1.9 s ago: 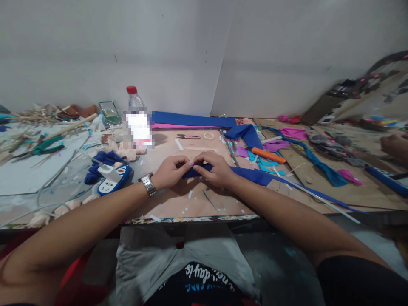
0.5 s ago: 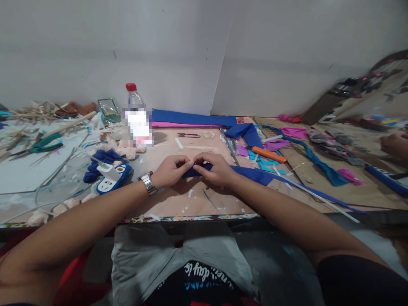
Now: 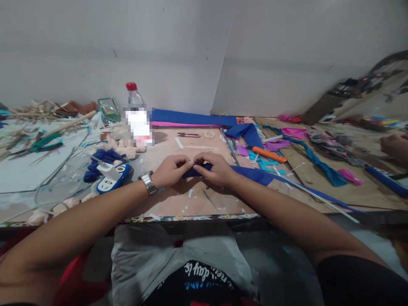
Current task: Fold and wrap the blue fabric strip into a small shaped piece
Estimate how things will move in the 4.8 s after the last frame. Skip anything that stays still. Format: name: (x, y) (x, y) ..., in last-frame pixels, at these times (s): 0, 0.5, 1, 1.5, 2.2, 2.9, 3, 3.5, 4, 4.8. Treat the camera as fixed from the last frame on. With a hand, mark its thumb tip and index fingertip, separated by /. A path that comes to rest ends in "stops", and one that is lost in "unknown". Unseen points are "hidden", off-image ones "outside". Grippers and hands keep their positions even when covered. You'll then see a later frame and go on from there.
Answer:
left hand: (196, 163)/(191, 170) (195, 163)/(192, 170) (196, 168)/(193, 170) (193, 164)/(193, 167) (190, 165)/(191, 165) (190, 159)/(192, 160) (194, 160)/(192, 161) (197, 161)/(192, 163) (197, 162)/(193, 163) (195, 164)/(195, 169)
right hand: (195, 166)/(193, 165) (194, 166)/(193, 165) (196, 161)/(197, 160) (201, 156)/(201, 155) (198, 160)/(200, 159) (194, 163)/(195, 162) (193, 164)/(195, 163) (193, 163)/(195, 162) (192, 164)/(196, 163) (192, 168)/(198, 167)

